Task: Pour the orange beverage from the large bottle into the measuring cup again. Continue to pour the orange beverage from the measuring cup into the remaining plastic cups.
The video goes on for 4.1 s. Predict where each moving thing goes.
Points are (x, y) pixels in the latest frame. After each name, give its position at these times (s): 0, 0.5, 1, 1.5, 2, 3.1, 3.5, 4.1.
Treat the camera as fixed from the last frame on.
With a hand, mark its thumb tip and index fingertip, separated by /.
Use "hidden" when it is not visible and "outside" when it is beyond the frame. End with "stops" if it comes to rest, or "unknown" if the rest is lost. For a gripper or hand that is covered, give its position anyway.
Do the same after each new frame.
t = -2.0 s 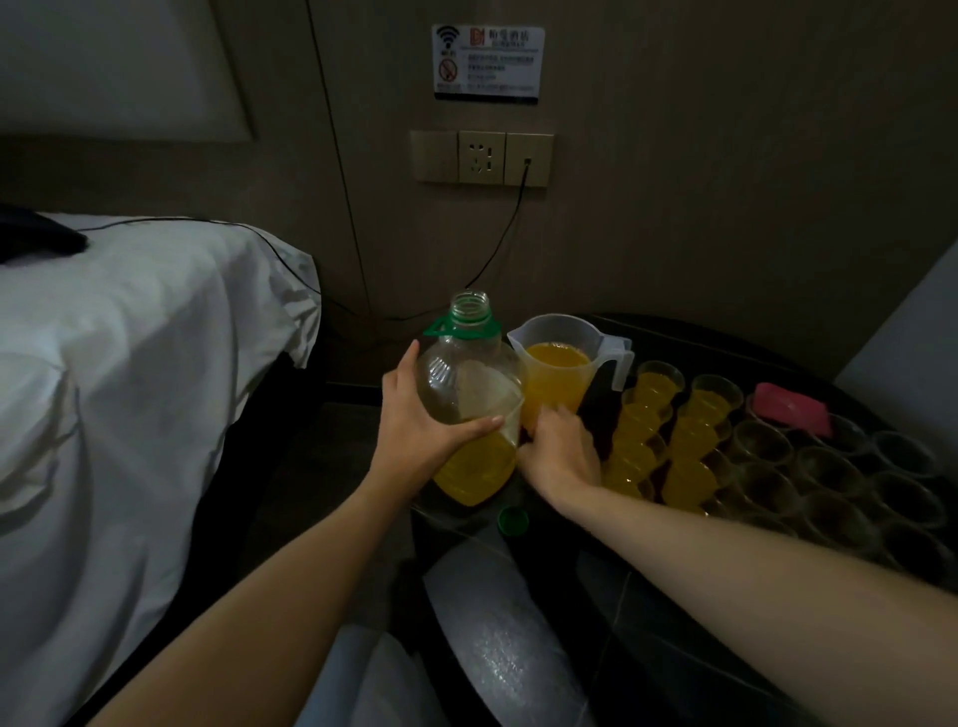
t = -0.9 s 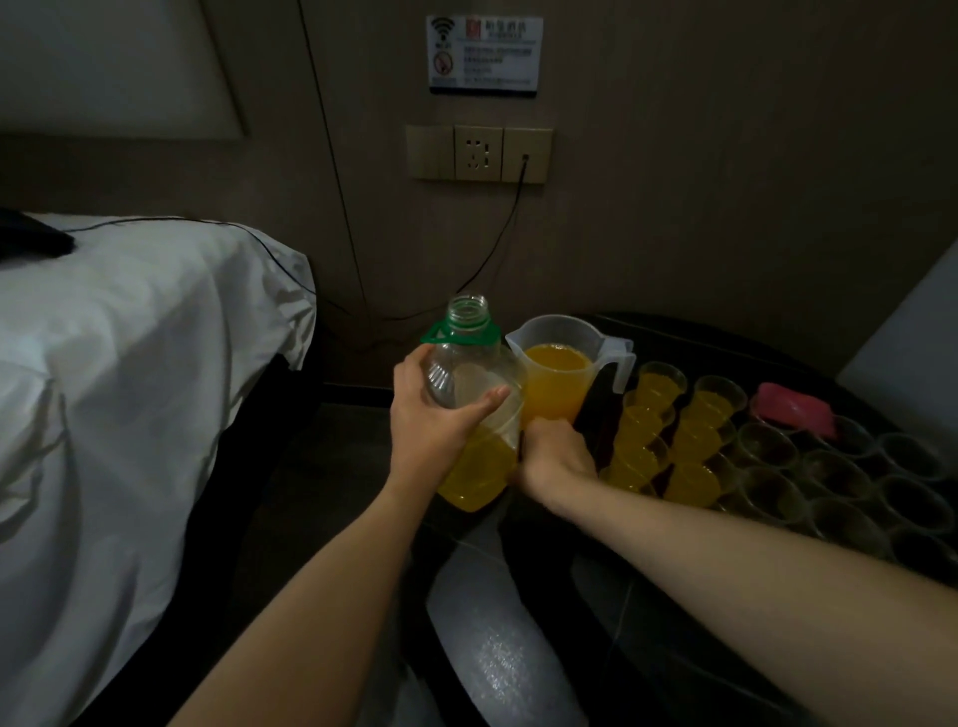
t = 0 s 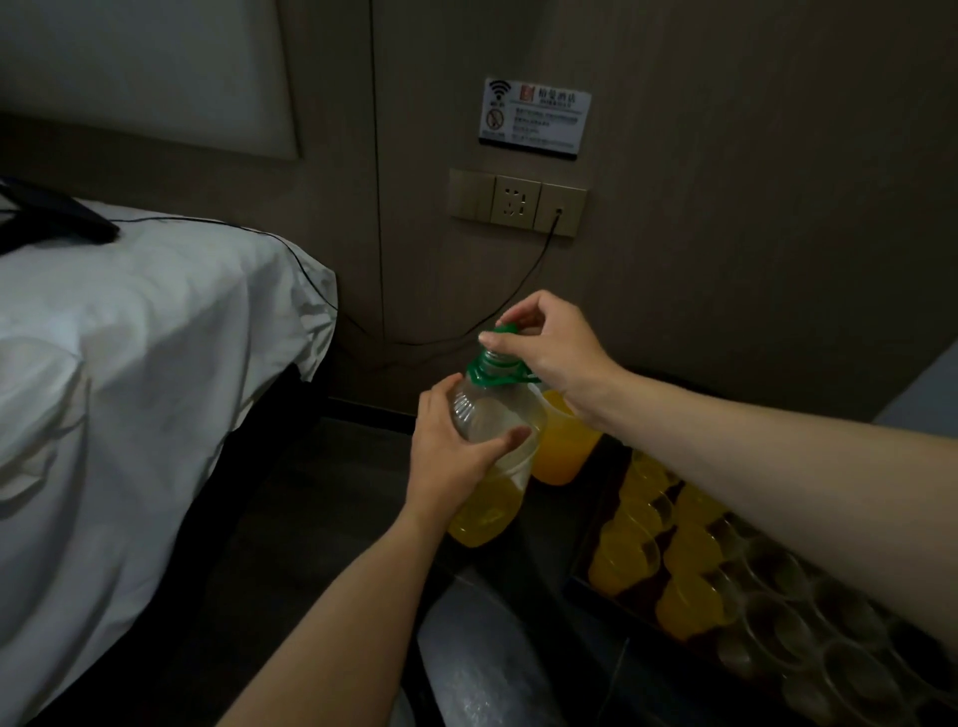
large clear juice bottle: (493, 447) (494, 447) (493, 447) (492, 447) (491, 446) (457, 456) stops
clear plastic measuring cup: (566, 436) (566, 436) (566, 436) (566, 436) (566, 436) (566, 436) (566, 436) (571, 404)
left hand: (528, 432)/(462, 372) (526, 431)/(462, 372) (526, 430)/(461, 373) (528, 429)/(461, 373) (532, 426)/(460, 370) (685, 381)/(628, 331) (608, 396)/(544, 400) (588, 395)/(533, 395)
right hand: (479, 335)/(501, 317) (502, 363)/(478, 334) (457, 344)/(506, 336) (478, 346)/(513, 339) (474, 336)/(508, 320) (644, 307)/(637, 309) (610, 359)/(607, 378) (608, 390)/(603, 407)

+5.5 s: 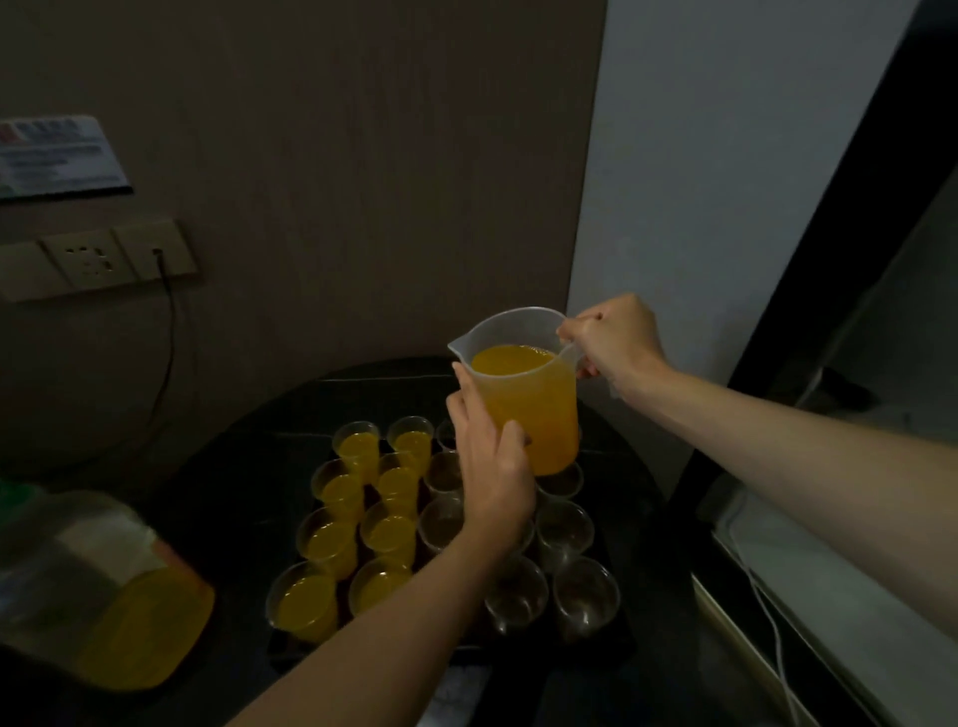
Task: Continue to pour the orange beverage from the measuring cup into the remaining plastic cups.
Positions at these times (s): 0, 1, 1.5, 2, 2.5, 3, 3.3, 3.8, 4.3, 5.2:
clear plastic measuring cup: (524, 393) (562, 400) (555, 402) (549, 403) (547, 401) (547, 398) (545, 398) (547, 400) (552, 398) (539, 388)
left hand: (518, 411)/(460, 354) (563, 423)/(501, 380) (549, 420)/(489, 386) (541, 417)/(484, 388) (542, 410)/(487, 383) (540, 409)/(486, 377) (533, 409)/(484, 376) (531, 407)/(488, 375) (532, 408)/(492, 373) (519, 400)/(480, 366)
right hand: (561, 325)/(568, 348) (580, 328)/(590, 344) (568, 330)/(575, 338) (560, 329)/(570, 337) (556, 321)/(566, 330) (556, 319)/(564, 325) (553, 318)/(562, 324) (556, 319)/(564, 322) stops

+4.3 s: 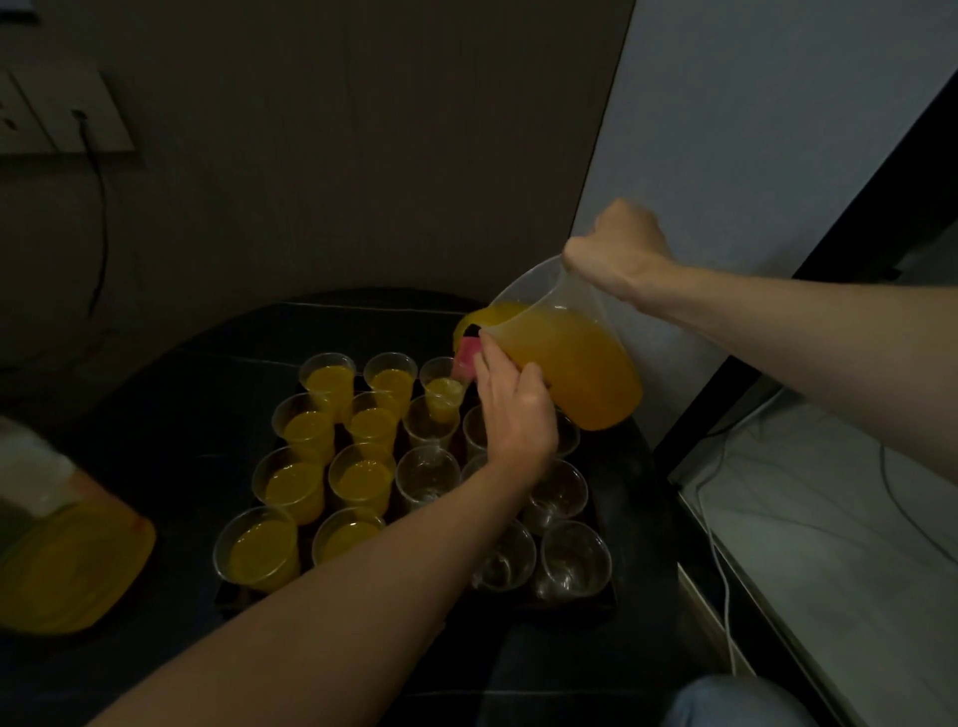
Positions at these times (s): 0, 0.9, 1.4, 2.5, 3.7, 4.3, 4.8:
clear plastic measuring cup: (563, 346) (549, 333) (542, 359) (555, 390) (570, 385) stops
left hand: (541, 355)/(495, 311) (529, 344)/(482, 300) (527, 379)/(483, 327) (527, 404)/(468, 356) (541, 414)/(492, 352) stops
right hand: (584, 249)/(595, 254) (581, 242)/(594, 247) (575, 262)/(589, 274) (567, 280)/(577, 296) (573, 275)/(587, 283) stops

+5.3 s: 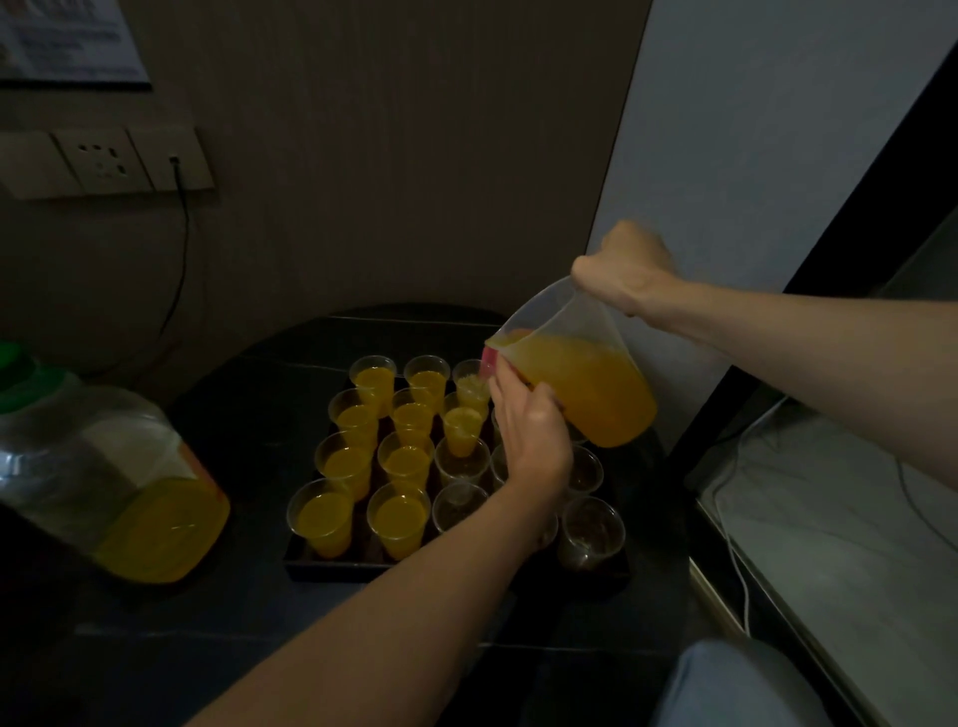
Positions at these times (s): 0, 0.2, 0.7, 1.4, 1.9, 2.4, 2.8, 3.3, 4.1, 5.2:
clear plastic measuring cup: (576, 364) (576, 359) (585, 384) (593, 416) (599, 421) (607, 425) (610, 427) (607, 427) (607, 425) (591, 416)
left hand: (558, 387)/(512, 335) (558, 381)/(513, 324) (567, 405)/(511, 339) (571, 435)/(516, 375) (571, 438)/(526, 389) (578, 448)/(536, 392) (584, 452)/(539, 393) (582, 458)/(540, 395) (579, 452)/(543, 399) (558, 436)/(512, 380)
right hand: (589, 267)/(599, 277) (606, 264)/(616, 270) (611, 280)/(625, 291) (602, 312)/(617, 322) (596, 317)/(611, 329) (605, 320)/(619, 331) (606, 321)/(620, 329) (604, 322)/(618, 335) (602, 320)/(618, 335) (614, 314)/(628, 332)

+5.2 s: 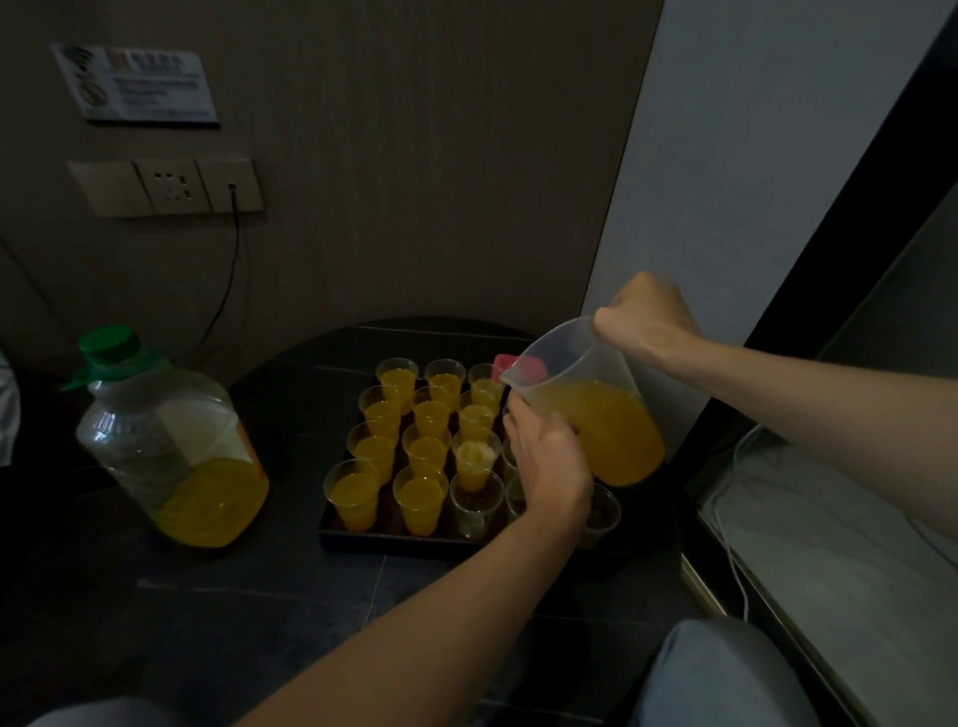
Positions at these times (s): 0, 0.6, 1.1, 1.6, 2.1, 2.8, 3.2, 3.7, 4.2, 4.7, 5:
clear plastic measuring cup: (588, 400) (594, 431) (598, 446) (598, 448) (605, 453) (610, 449) (608, 452) (609, 451) (604, 450) (596, 416) (602, 378)
left hand: (560, 415)/(522, 371) (564, 454)/(534, 409) (570, 476)/(536, 430) (569, 478)/(538, 434) (582, 483)/(544, 437) (587, 481)/(545, 440) (589, 494)/(553, 446) (591, 497)/(551, 446) (591, 494)/(550, 439) (582, 436)/(530, 382) (589, 396)/(544, 349)
right hand: (609, 315)/(619, 328) (605, 359)/(616, 376) (598, 375)/(612, 384) (591, 375)/(599, 388) (588, 379)/(606, 393) (585, 376)/(609, 389) (579, 380)/(610, 387) (577, 384)/(612, 383) (597, 375)/(613, 386) (623, 341)/(635, 354) (621, 307)/(636, 328)

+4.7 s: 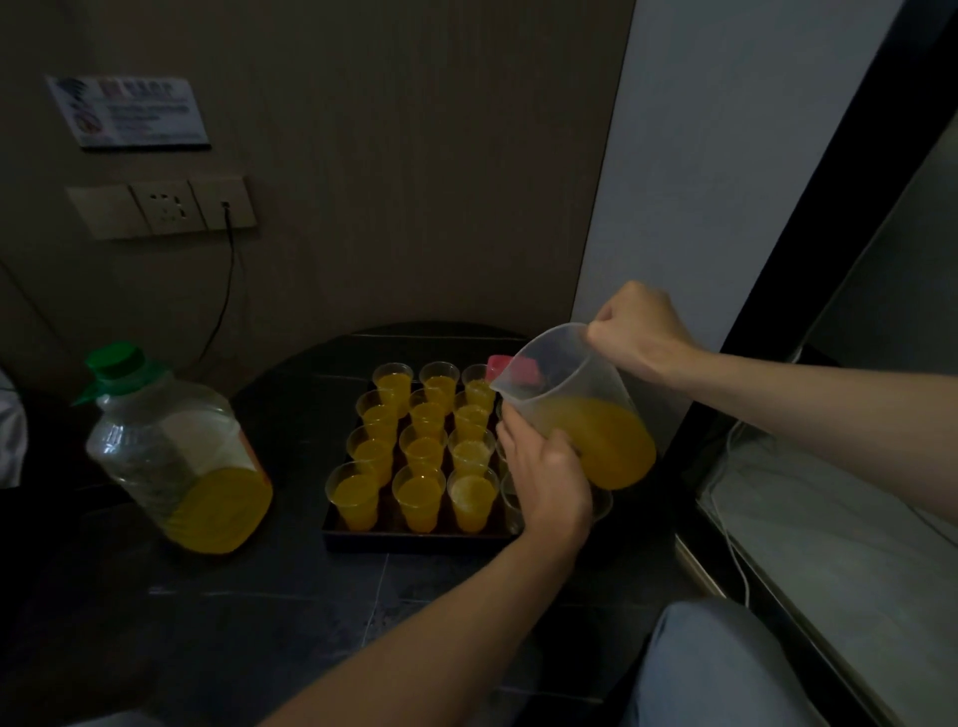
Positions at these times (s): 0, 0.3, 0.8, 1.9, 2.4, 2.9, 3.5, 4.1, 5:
clear plastic measuring cup: (579, 406) (585, 371) (603, 339) (611, 363) stops
left hand: (566, 426)/(517, 377) (573, 388)/(530, 345) (589, 350)/(564, 324) (581, 386)/(568, 362) (579, 383)/(567, 357) (576, 380)/(565, 357) (577, 386)/(565, 358) (560, 381)/(562, 366) (563, 386)/(562, 368)
right hand: (603, 334)/(612, 346) (601, 302)/(614, 321) (625, 287)/(635, 295) (608, 307)/(620, 308) (601, 303)/(612, 305) (594, 302)/(605, 303) stops

